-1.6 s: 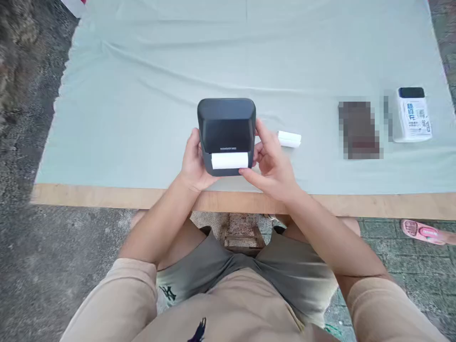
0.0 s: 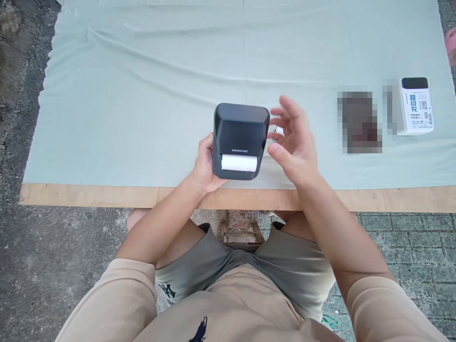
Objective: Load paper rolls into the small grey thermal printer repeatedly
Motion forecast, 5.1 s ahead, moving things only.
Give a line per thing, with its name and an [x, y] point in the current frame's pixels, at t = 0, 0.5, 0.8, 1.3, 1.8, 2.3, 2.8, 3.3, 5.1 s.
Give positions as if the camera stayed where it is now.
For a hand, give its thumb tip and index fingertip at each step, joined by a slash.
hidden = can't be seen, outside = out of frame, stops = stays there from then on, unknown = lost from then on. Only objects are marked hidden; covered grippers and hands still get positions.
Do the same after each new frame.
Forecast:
white paper roll with wide black core: [239, 162] [244, 166] [246, 145] [239, 139] [240, 138] [239, 137] [240, 138] [265, 127] [263, 151]
left hand: [215, 126]/[243, 132] [220, 126]/[250, 140] [223, 128]/[249, 140] [218, 126]/[248, 135] [215, 128]/[245, 135] stops
right hand: [265, 152]/[271, 100] [245, 166]/[248, 118] [283, 88]/[262, 111] [333, 45]/[305, 95] [248, 140]/[245, 131] [246, 138]/[245, 133] [249, 138]/[245, 135] [267, 140]/[261, 131] [269, 154]/[267, 155]

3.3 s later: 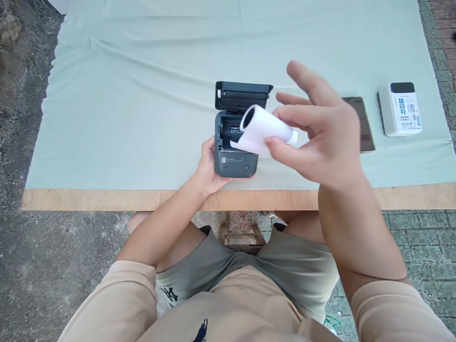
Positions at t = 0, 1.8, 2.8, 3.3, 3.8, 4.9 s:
small grey thermal printer: [236, 143] hidden hidden hidden hidden [235, 154]
white paper roll with wide black core: [265, 130] [263, 153] [321, 128] [305, 128] stops
white paper roll with narrow core: [283, 136] [283, 136] [283, 136] [283, 136] [279, 137] [286, 125]
right hand: [266, 142]/[260, 134] [268, 155]/[266, 157] [322, 134]/[322, 131] [317, 126]/[318, 110] [278, 143]/[276, 135] [276, 136]/[274, 118]

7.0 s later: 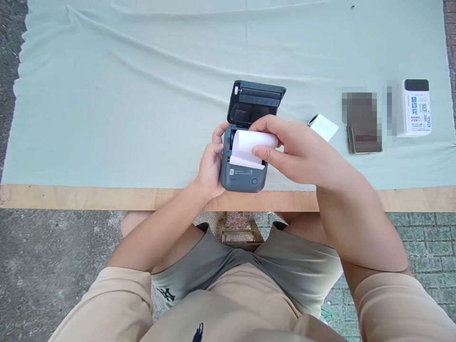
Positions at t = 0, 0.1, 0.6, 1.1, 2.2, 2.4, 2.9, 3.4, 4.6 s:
left hand: [225, 138]/[228, 126] [227, 140]/[230, 126] [227, 141]/[230, 127] [228, 142]/[231, 127] [228, 142]/[230, 128] [228, 142]/[231, 128] [231, 144]/[233, 129] [233, 146]/[236, 130] [226, 137]/[227, 127]
right hand: [255, 149]/[249, 145] [255, 150]/[252, 148] [253, 148]/[249, 146] [253, 158]/[248, 153] [252, 153]/[245, 144] [253, 151]/[252, 149] [252, 155]/[246, 152] [255, 153]/[260, 159] [252, 165]/[250, 146]

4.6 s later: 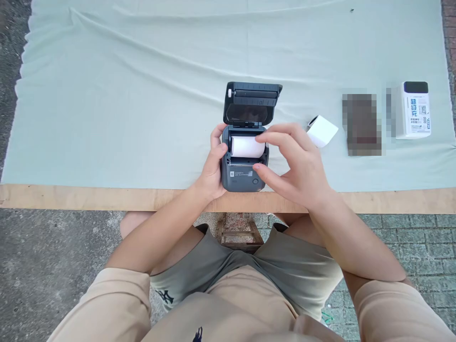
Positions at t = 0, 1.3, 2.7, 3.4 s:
white paper roll with narrow core: [247, 146] [246, 147] [246, 174] [254, 163]
left hand: [226, 138]/[228, 129] [239, 149]/[227, 128] [238, 146]/[229, 128] [232, 138]/[242, 134]
right hand: [252, 166]/[250, 147] [245, 181]/[248, 181] [258, 170]/[247, 173] [260, 156]/[258, 125]

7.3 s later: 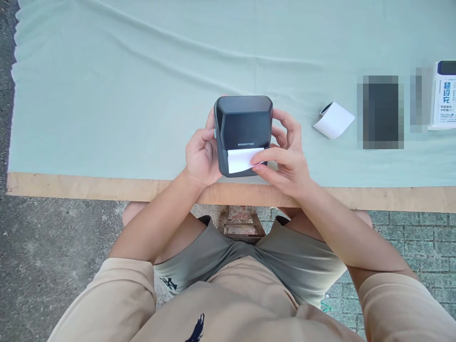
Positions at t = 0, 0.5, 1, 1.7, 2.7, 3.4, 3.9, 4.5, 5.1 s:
small grey thermal printer: [243, 136] [246, 132] [249, 136] [262, 145] [253, 140] [253, 141] [253, 141] [249, 137] [246, 135]
white paper roll with narrow core: [245, 159] [247, 155] [254, 145] hidden [259, 118] [255, 119] [254, 123] [301, 112] [302, 110]
left hand: [216, 126]/[220, 135] [218, 117]/[222, 97] [224, 124]/[227, 97] unknown
right hand: [252, 165]/[246, 167] [256, 162]/[249, 163] [287, 153]/[261, 131] [305, 140]/[284, 108] [269, 134]/[263, 131] [271, 134]/[273, 145] [249, 135]/[272, 141] [307, 131]/[298, 126] unknown

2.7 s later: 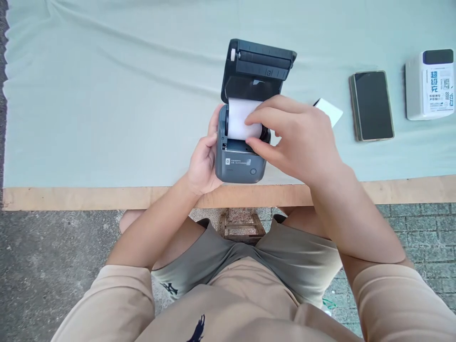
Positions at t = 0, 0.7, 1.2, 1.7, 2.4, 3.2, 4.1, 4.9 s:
white paper roll with wide black core: [328, 112] [328, 112] [328, 112] [328, 112] [328, 112] [328, 112] [328, 112] [319, 118]
white paper roll with narrow core: [244, 121] [242, 122] [241, 126] [281, 113] [287, 110] [290, 108] stops
left hand: [218, 128]/[223, 103] [221, 131]/[223, 103] [222, 130]/[226, 104] [216, 126]/[221, 104] [211, 123]/[222, 106] [210, 121]/[234, 115] stops
right hand: [254, 136]/[248, 133] [258, 135]/[260, 146] [236, 138]/[258, 143] [287, 132]/[278, 127] unknown

